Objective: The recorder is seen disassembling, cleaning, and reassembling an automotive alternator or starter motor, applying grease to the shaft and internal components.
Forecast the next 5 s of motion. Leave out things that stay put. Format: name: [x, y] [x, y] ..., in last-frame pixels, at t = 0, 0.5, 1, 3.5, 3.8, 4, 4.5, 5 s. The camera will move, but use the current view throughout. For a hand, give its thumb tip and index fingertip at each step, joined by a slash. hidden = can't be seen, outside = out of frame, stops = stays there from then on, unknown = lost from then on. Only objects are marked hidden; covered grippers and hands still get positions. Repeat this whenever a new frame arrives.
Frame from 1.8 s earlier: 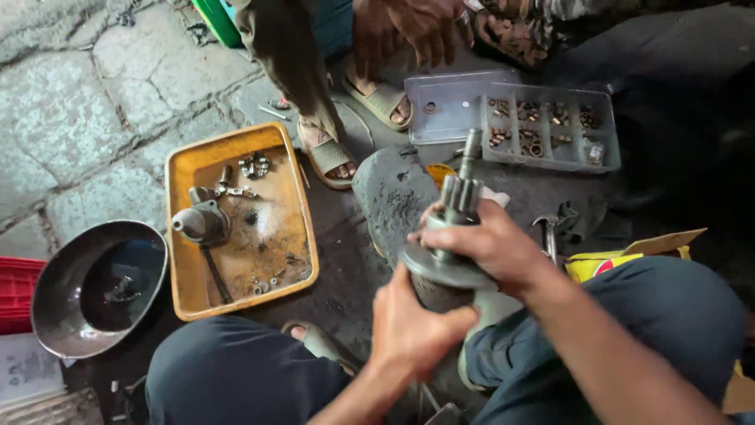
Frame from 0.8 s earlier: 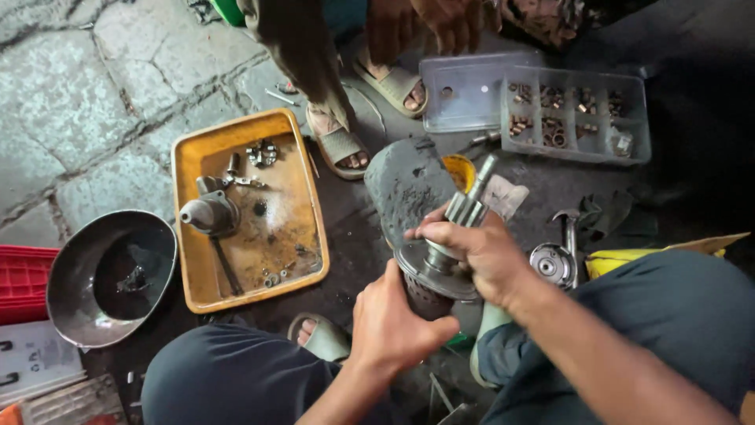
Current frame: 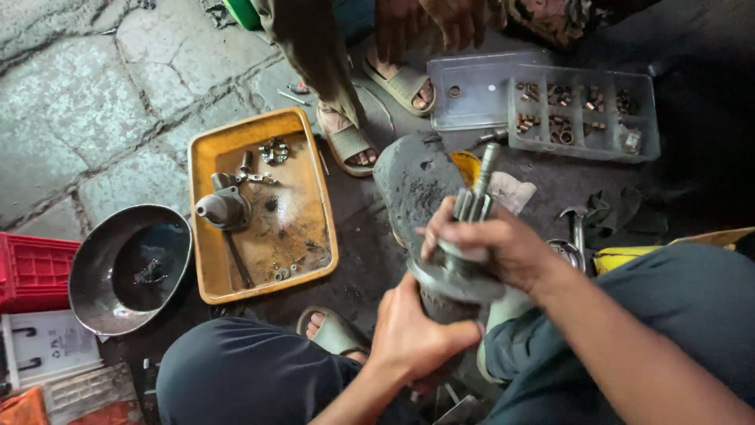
starter motor armature with round plate: [448, 305] [439, 340] [443, 279] hidden hidden hidden hidden [468, 210]
steel pinion drive gear: [468, 227] [503, 215] [468, 216] hidden hidden hidden hidden [450, 148]
left hand: [473, 329]/[456, 275] [446, 349]/[460, 290] [468, 294]/[428, 252] unknown
right hand: [455, 232]/[449, 225] [487, 216]/[491, 195] [450, 203]/[454, 200] [278, 258]/[274, 256] [280, 255]/[275, 259] [275, 260]/[265, 262] [285, 252]/[281, 251] [308, 257]/[285, 244]

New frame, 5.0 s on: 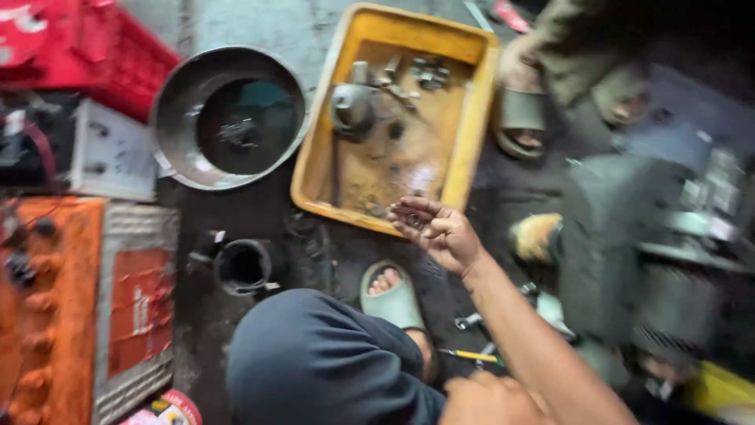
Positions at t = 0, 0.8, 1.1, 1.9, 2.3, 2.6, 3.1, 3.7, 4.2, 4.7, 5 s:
white cleaning rag: [723, 282] [723, 282] [723, 282] [723, 282] [723, 282] outside outside outside outside outside outside
small metal ring: [415, 220] [656, 405] hidden hidden hidden hidden hidden hidden hidden hidden hidden
left hand: [537, 411]/[509, 413] outside [666, 421]/[662, 407] [666, 396]/[646, 377] [712, 388]/[692, 380] outside outside outside outside outside outside
right hand: [426, 234]/[407, 205] [693, 395]/[636, 359] [724, 384]/[724, 354] [682, 306]/[678, 295] [623, 316]/[627, 319] outside outside outside outside outside outside

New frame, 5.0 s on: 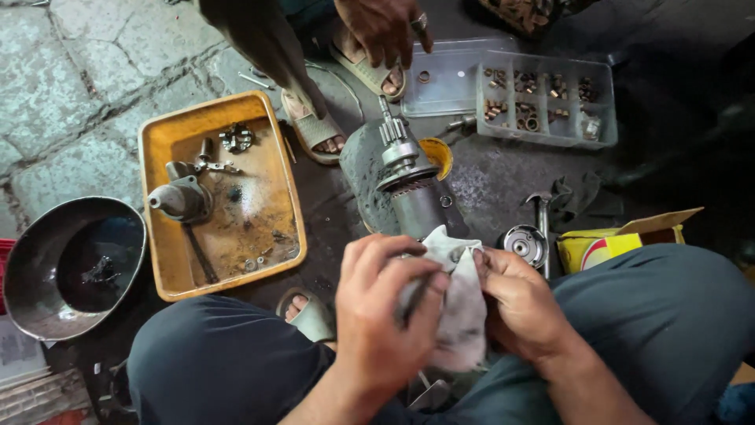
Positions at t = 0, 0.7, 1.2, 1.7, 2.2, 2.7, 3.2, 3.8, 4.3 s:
white cleaning rag: [457, 295] [436, 263] [443, 279] [491, 374] [484, 321] [484, 322] [596, 299] [539, 303] [450, 341]
small metal ring: [445, 201] [445, 201] [445, 201] [445, 201] [445, 201] [447, 211] [451, 227] hidden hidden
left hand: [437, 280]/[430, 263] [444, 299]/[434, 289] [429, 303]/[417, 293] [377, 236]/[372, 237] [414, 200]/[417, 190] [460, 203]/[456, 211] [444, 244]/[440, 187] [392, 277]/[386, 217] [415, 311]/[432, 249]
right hand: [469, 259]/[442, 268] [479, 285]/[442, 261] [470, 290]/[439, 270] [458, 360]/[458, 352] [476, 354]/[473, 351] [484, 365]/[479, 356] [522, 285]/[494, 286] [509, 349]/[491, 339] [449, 310]/[435, 299]

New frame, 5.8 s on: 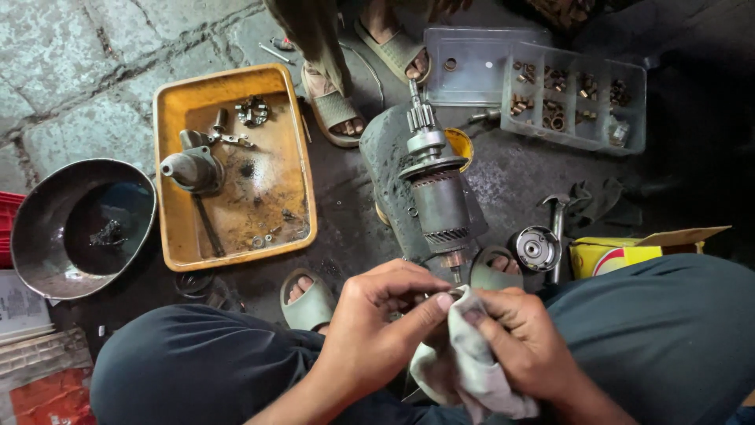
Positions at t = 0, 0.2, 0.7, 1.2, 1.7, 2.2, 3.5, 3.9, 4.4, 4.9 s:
white cleaning rag: [470, 354] [479, 352] [484, 367] [468, 321] [467, 350] [456, 301] [485, 355] [466, 313] [482, 336] [466, 301]
small metal ring: [455, 294] [441, 292] [459, 289] [458, 297] [458, 306] [462, 308] [476, 307] [485, 323] [485, 315] [489, 321]
left hand: [449, 306]/[451, 290] [433, 289]/[440, 286] [451, 296]/[459, 289] [454, 317]/[466, 308] [448, 313]/[446, 306] [446, 340]/[465, 309] [464, 325]/[468, 312] [467, 349]/[474, 327] [473, 336]/[474, 328] [470, 345]/[473, 322]
right hand: [468, 310]/[449, 317] [485, 316]/[465, 321] [491, 336]/[474, 350] [479, 320]/[475, 300] [485, 324]/[471, 300] [472, 340]/[480, 312] [488, 327]/[492, 308] [486, 344]/[498, 331] [509, 325]/[510, 312] [495, 344]/[496, 336]

